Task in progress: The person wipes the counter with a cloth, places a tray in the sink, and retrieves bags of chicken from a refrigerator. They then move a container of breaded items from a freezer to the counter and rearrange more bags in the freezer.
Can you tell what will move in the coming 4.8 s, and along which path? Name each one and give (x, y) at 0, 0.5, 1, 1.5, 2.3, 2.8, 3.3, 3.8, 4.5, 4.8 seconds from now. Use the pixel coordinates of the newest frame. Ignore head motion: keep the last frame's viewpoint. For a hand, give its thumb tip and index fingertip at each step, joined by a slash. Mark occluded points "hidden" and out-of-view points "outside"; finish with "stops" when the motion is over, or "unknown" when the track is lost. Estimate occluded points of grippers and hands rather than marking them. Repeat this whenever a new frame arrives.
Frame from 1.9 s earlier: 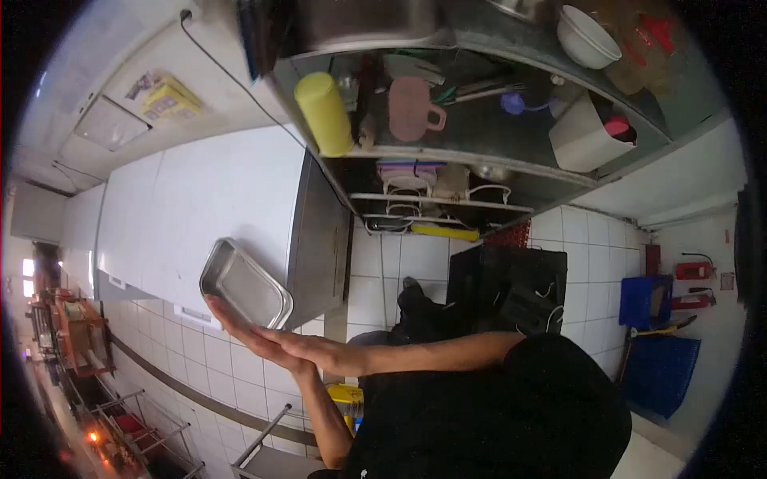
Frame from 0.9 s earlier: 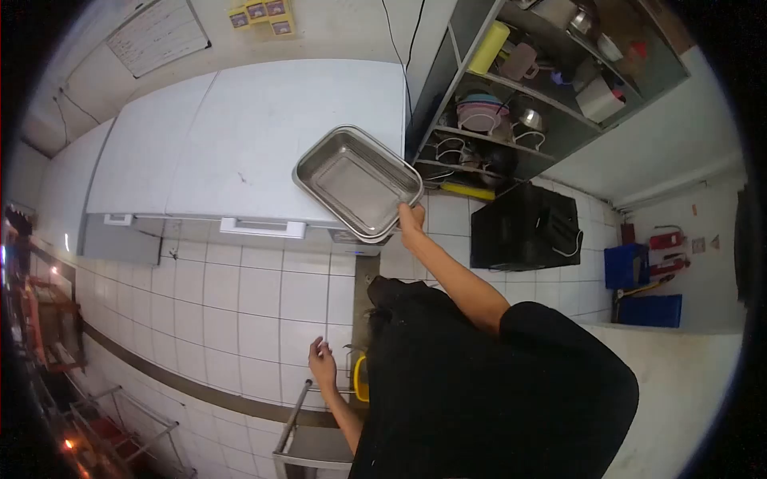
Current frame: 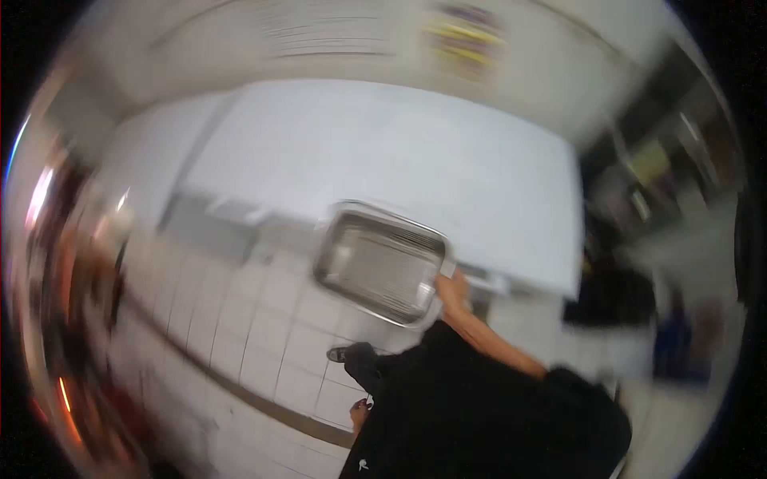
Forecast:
shallow steel tray: (383, 263) (686, 227) (641, 294) (483, 306) (85, 338) (67, 346) (58, 348) (61, 342) (49, 240) (65, 177)
wire mesh rack: (383, 261) (685, 225) (642, 298) (476, 312) (84, 338) (67, 346) (57, 348) (50, 371) hidden hidden
left hand: (364, 397)/(365, 399) (663, 284)/(658, 285) (644, 294)/(640, 296) (508, 410)/(507, 409) (114, 343)/(120, 348) (84, 351)/(87, 353) (69, 346)/(71, 340) (66, 378)/(68, 373) (51, 266)/(55, 264) (66, 194)/(70, 195)
right hand: (445, 279)/(445, 275) (675, 218)/(673, 219) (629, 257)/(620, 257) (491, 256)/(485, 256) (84, 297)/(90, 296) (111, 251)/(117, 251) (61, 278)/(63, 277) (67, 323)/(69, 321) (58, 224)/(62, 224) (73, 177)/(76, 176)

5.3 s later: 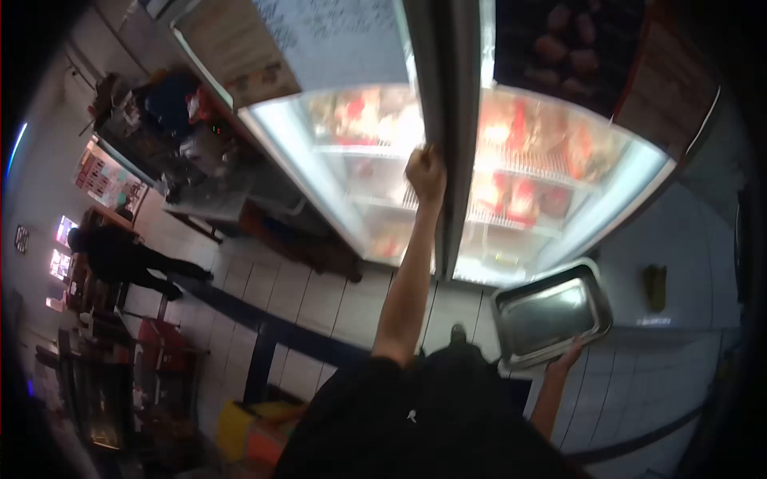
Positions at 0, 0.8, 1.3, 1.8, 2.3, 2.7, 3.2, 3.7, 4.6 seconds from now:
shallow steel tray: (551, 315) (432, 281) (379, 238) (379, 229) (373, 206) (361, 200) (383, 213) (370, 207) (310, 203)
glass refrigerator door: (354, 132) (289, 186) stops
plastic bag of chicken: hidden (354, 159) (354, 159) (358, 154) (356, 161) (372, 198) (396, 229) (386, 221) (350, 206)
plastic bag of chicken: hidden hidden hidden hidden (364, 149) (364, 149) (361, 155) (357, 161) (322, 203)
left hand: (437, 141)/(435, 154) (307, 327)/(310, 327) (342, 149)/(341, 142) (361, 144)/(358, 141) (360, 155)/(352, 147) (369, 186)/(366, 177) (377, 141)/(372, 137) (350, 145)/(353, 146) (274, 113)/(273, 111)
right hand: (577, 330)/(575, 322) (458, 288)/(458, 286) (395, 236)/(399, 240) (390, 229)/(391, 233) (386, 203)/(390, 207) (379, 198)/(378, 201) (401, 214)/(398, 215) (390, 207)/(387, 209) (338, 190)/(334, 188)

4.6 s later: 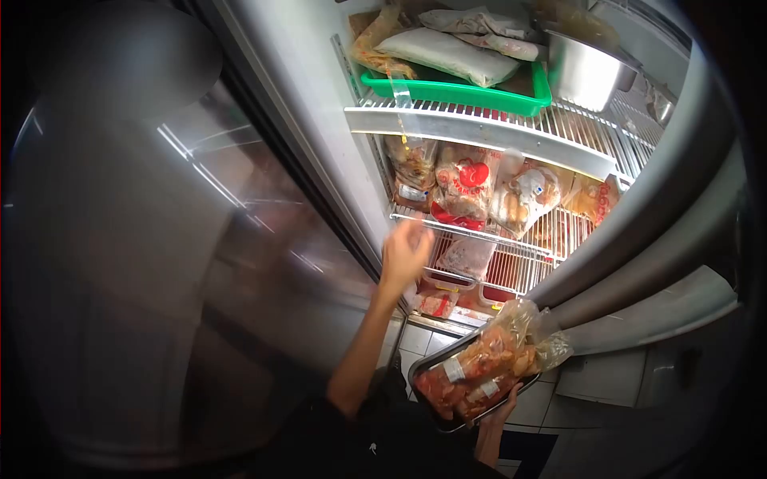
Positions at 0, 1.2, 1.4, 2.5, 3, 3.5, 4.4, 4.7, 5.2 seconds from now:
shallow steel tray: (470, 389) outside outside hidden hidden hidden hidden hidden hidden
plastic bag of chicken: (509, 377) outside outside (617, 379) hidden hidden hidden hidden hidden
plastic bag of chicken: (465, 365) outside outside (531, 407) hidden hidden hidden hidden hidden
plastic bag of brownish chicken: (412, 168) (407, 448) outside (530, 425) hidden hidden hidden hidden hidden
plastic bag of pink chicken: hidden hidden (416, 86) (416, 86) (472, 62) (492, 63) (532, 67) (599, 180) (648, 469)
right hand: (524, 384)/(506, 369) outside outside (602, 429)/(586, 417) unknown

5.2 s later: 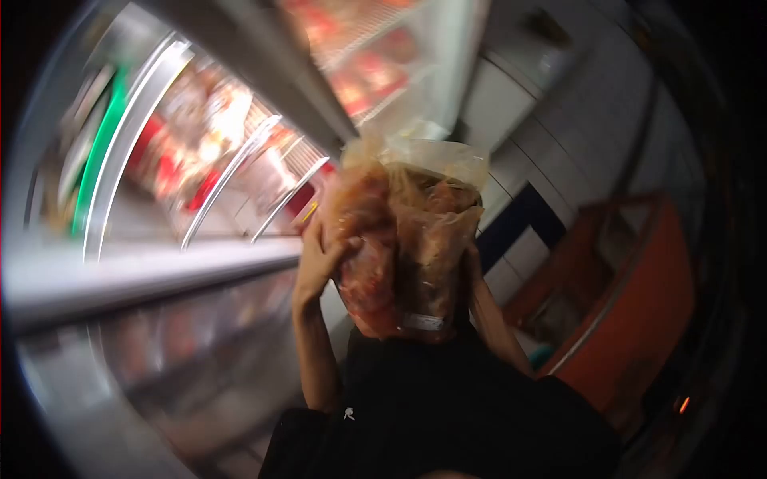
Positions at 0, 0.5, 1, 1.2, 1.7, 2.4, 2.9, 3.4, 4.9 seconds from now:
shallow steel tray: hidden hidden (615, 324) (624, 334) (616, 352) stops
plastic bag of chicken: hidden (577, 309) (605, 359) (609, 369) hidden hidden hidden (590, 394) (590, 394)
plastic bag of chicken: hidden hidden hidden hidden hidden hidden hidden (671, 342) (684, 399)
plastic bag of brownish chicken: hidden (604, 322) (652, 345) (662, 356) (656, 362) (658, 367) (671, 369) (678, 355) (649, 380)
plastic bag of pink chicken: (363, 245) (639, 290) (676, 326) (682, 340) (673, 359) (677, 356) (679, 345) (691, 314) (665, 366)
left hand: (355, 242)/(345, 215) (647, 281)/(636, 286) (685, 326)/(675, 327) (688, 342)/(682, 341) (678, 355)/(677, 350) (677, 354)/(681, 347) (682, 340)/(679, 335) (695, 311)/(690, 308) (665, 362)/(670, 358)

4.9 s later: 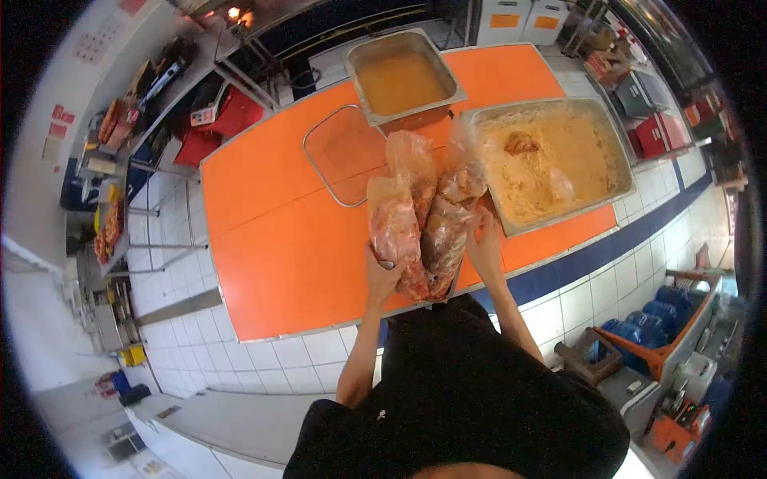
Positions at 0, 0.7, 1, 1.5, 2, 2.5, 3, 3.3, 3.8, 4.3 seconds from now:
plastic bag of pink chicken: (395, 236) (414, 220) (402, 226) hidden hidden hidden hidden hidden hidden hidden
yellow cloth: outside outside outside outside outside (212, 463) (160, 375) (173, 399) stops
white chest freezer lid: outside outside outside outside outside outside outside outside outside (236, 476)
left hand: (404, 260)/(373, 238) (417, 266)/(384, 244) (413, 262)/(381, 240) (301, 426)/(296, 414) outside (198, 468)/(200, 473) (198, 429)/(196, 426) (198, 433)/(198, 432) (210, 464)/(214, 461) (213, 452)/(215, 446)
right hand: (471, 222)/(480, 208) (474, 238)/(474, 235) (464, 229)/(465, 225) (296, 403)/(298, 400) (228, 466)/(228, 464) (198, 471)/(204, 470) (162, 379)/(158, 372) (174, 363)/(169, 356) (185, 443)/(191, 443) (182, 435)/(189, 434)

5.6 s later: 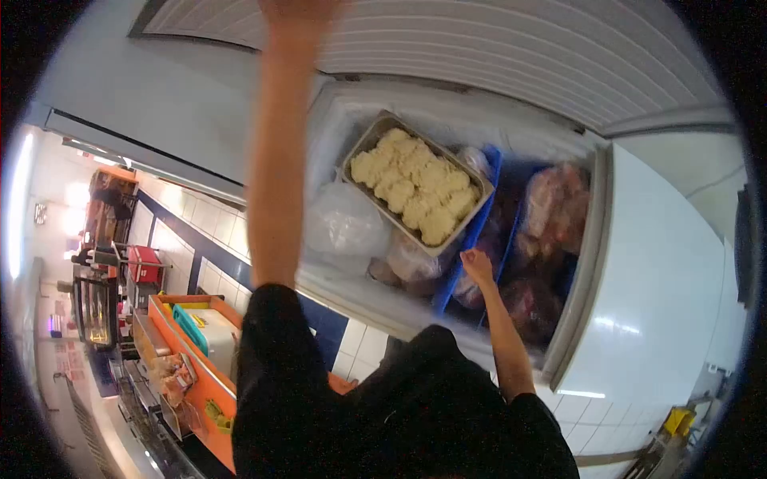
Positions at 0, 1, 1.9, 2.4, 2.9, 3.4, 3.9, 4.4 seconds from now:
white chest freezer lid: (467, 42) (457, 308) (457, 308) (457, 308) hidden hidden hidden hidden
steel pan of breaded pieces: (416, 183) (424, 190) (403, 412) outside outside outside outside outside
left hand: outside (374, 156)/(365, 165) (332, 418)/(341, 425) outside outside outside outside outside
right hand: (460, 255)/(467, 253) (504, 265)/(498, 269) (521, 292)/(520, 305) (371, 436)/(385, 428) outside outside outside outside

